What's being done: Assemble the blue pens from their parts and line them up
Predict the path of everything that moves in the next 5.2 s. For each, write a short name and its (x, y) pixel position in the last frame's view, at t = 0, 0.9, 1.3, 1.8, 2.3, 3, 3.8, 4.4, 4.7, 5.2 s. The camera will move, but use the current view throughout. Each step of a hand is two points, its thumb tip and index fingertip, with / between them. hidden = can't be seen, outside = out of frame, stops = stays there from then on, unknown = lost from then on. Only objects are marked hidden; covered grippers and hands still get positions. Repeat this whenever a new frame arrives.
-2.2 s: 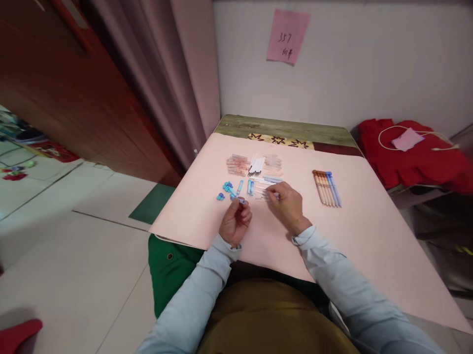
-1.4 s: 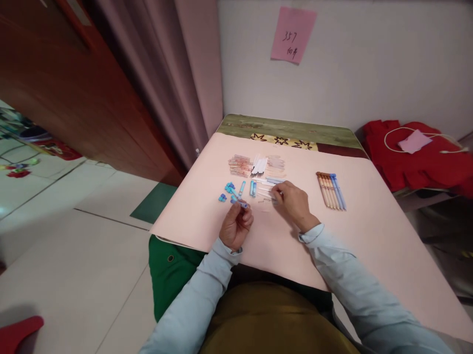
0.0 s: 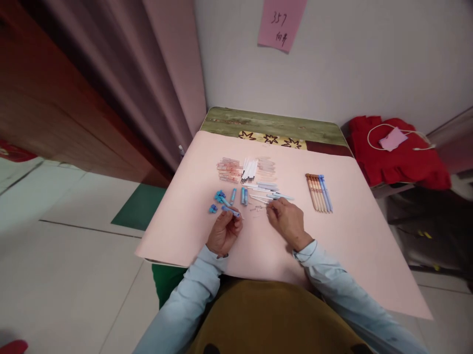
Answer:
short blue pen grip section: (232, 211) (234, 214) (235, 216) (237, 219) (220, 209) (228, 212) (239, 212) stops
left hand: (232, 212)/(234, 212) (236, 214)/(239, 212) (238, 219)/(241, 218) (240, 221)/(244, 219) (218, 208)/(219, 204) (224, 210)/(228, 208) (240, 214)/(242, 211) (243, 214)/(243, 215) (245, 217)/(246, 221) (242, 216)/(244, 215)
right hand: (270, 208)/(270, 209) (254, 219)/(256, 220) (246, 227)/(248, 228) (244, 227)/(248, 227) (279, 207)/(280, 210) (274, 211)/(272, 212) (258, 211)/(258, 211) (252, 221)/(245, 216) (248, 222)/(247, 218) (266, 235)/(265, 236)

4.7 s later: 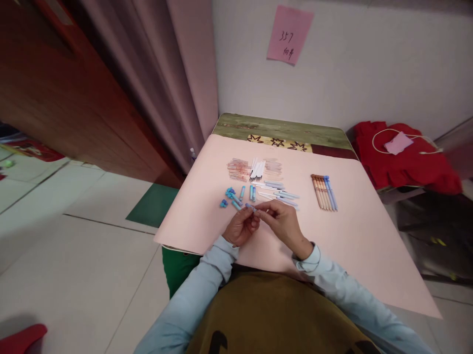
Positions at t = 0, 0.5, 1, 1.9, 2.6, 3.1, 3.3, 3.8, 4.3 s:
light blue pen barrel: hidden hidden hidden hidden (289, 199) (288, 200) (293, 197) (307, 194) (277, 194)
left hand: (254, 208)/(254, 212) (251, 208)/(253, 207) (250, 207)/(251, 205) (248, 205)/(249, 203) (257, 206)/(258, 206) stops
right hand: (257, 211)/(256, 208) (273, 225)/(272, 227) (298, 210)/(296, 206) (298, 209)/(293, 205) (301, 203)/(298, 201) (298, 204)/(296, 203) (301, 203)/(301, 202) (308, 198)/(298, 198) (280, 198)/(281, 198)

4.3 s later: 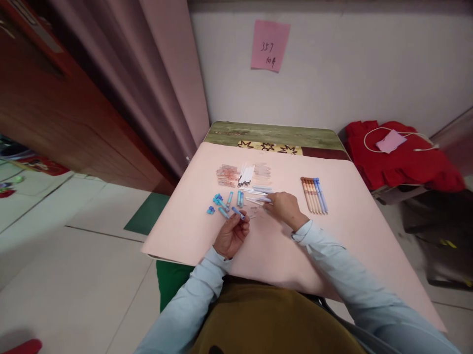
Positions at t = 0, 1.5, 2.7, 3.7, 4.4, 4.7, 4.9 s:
light blue pen barrel: (265, 200) (268, 236) (261, 232) (265, 228) (257, 228) (257, 227) (261, 229)
white pen refill: (254, 201) (251, 220) (251, 217) (248, 219) stops
right hand: (267, 204)/(269, 203) (269, 238)/(267, 246) (260, 230)/(255, 233) (261, 230)/(264, 227) (256, 228)/(257, 228) stops

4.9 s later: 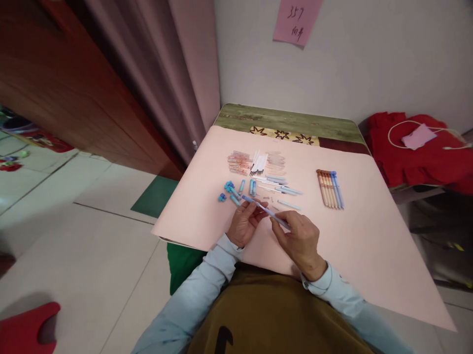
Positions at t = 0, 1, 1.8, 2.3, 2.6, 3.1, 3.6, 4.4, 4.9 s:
short blue pen grip section: (248, 199) (263, 207) (253, 202) (247, 203) (247, 205) (255, 209) stops
light blue pen barrel: (279, 219) (291, 221) (297, 215) (296, 213) (295, 212) (294, 210) hidden hidden hidden
white pen refill: (261, 206) (278, 210) (287, 207) hidden hidden hidden hidden hidden hidden
left hand: (256, 203)/(258, 202) (272, 213)/(270, 209) (251, 200)/(253, 200) (245, 204)/(246, 200) (246, 203)/(249, 203) (257, 209)/(260, 209) (250, 206)/(256, 205) stops
right hand: (275, 218)/(277, 220) (292, 222)/(291, 220) (299, 218)/(299, 214) (277, 205)/(278, 208) (279, 204)/(279, 206) (295, 207)/(294, 205) (287, 215)/(284, 212) (276, 211)/(274, 211) (276, 210)/(275, 209)

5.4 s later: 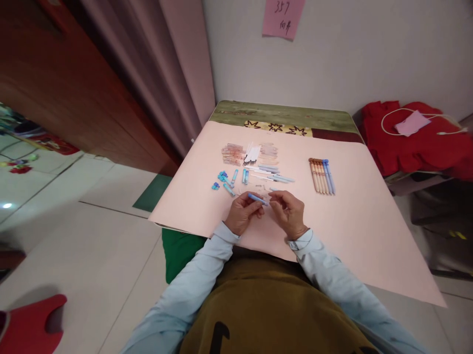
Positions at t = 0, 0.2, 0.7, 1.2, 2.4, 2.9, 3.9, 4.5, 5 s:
short blue pen grip section: (256, 199) (256, 197) (259, 198) (256, 198) (252, 197) (244, 191) (248, 199) (252, 201) (256, 202)
left hand: (262, 203)/(262, 199) (262, 201)/(261, 197) (260, 202)/(259, 194) (261, 200)/(258, 195) (248, 192)/(250, 193) (244, 188)/(246, 189) (253, 200)/(250, 200) (255, 205)/(254, 202) (257, 209)/(258, 203)
right hand: (270, 201)/(270, 195) (266, 204)/(264, 199) (265, 202)/(264, 198) (265, 204)/(257, 199) (278, 192)/(273, 193) (283, 198)/(281, 197) (272, 185)/(269, 186) (269, 183)/(269, 183) (265, 193)/(265, 192)

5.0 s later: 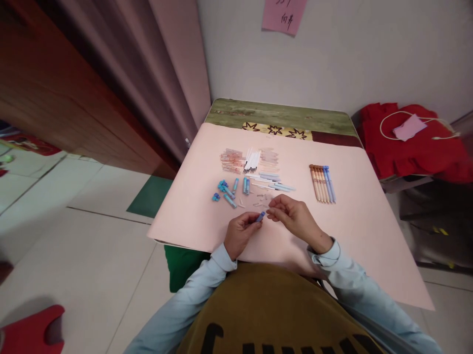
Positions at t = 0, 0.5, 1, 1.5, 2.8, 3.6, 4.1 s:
short blue pen grip section: (260, 216) (262, 217) (260, 213) (256, 191) (254, 217) (250, 216) (247, 213)
left hand: (262, 224)/(262, 217) (263, 225)/(264, 218) (263, 221)/(262, 216) (262, 196)/(258, 191) (255, 215)/(255, 215) (250, 216)/(251, 216) (248, 214)/(248, 211)
right hand: (271, 210)/(270, 208) (271, 213)/(268, 215) (272, 204)/(271, 206) (272, 213)/(271, 213) (268, 225)/(269, 225) (277, 217)/(280, 220) (277, 209)/(276, 209)

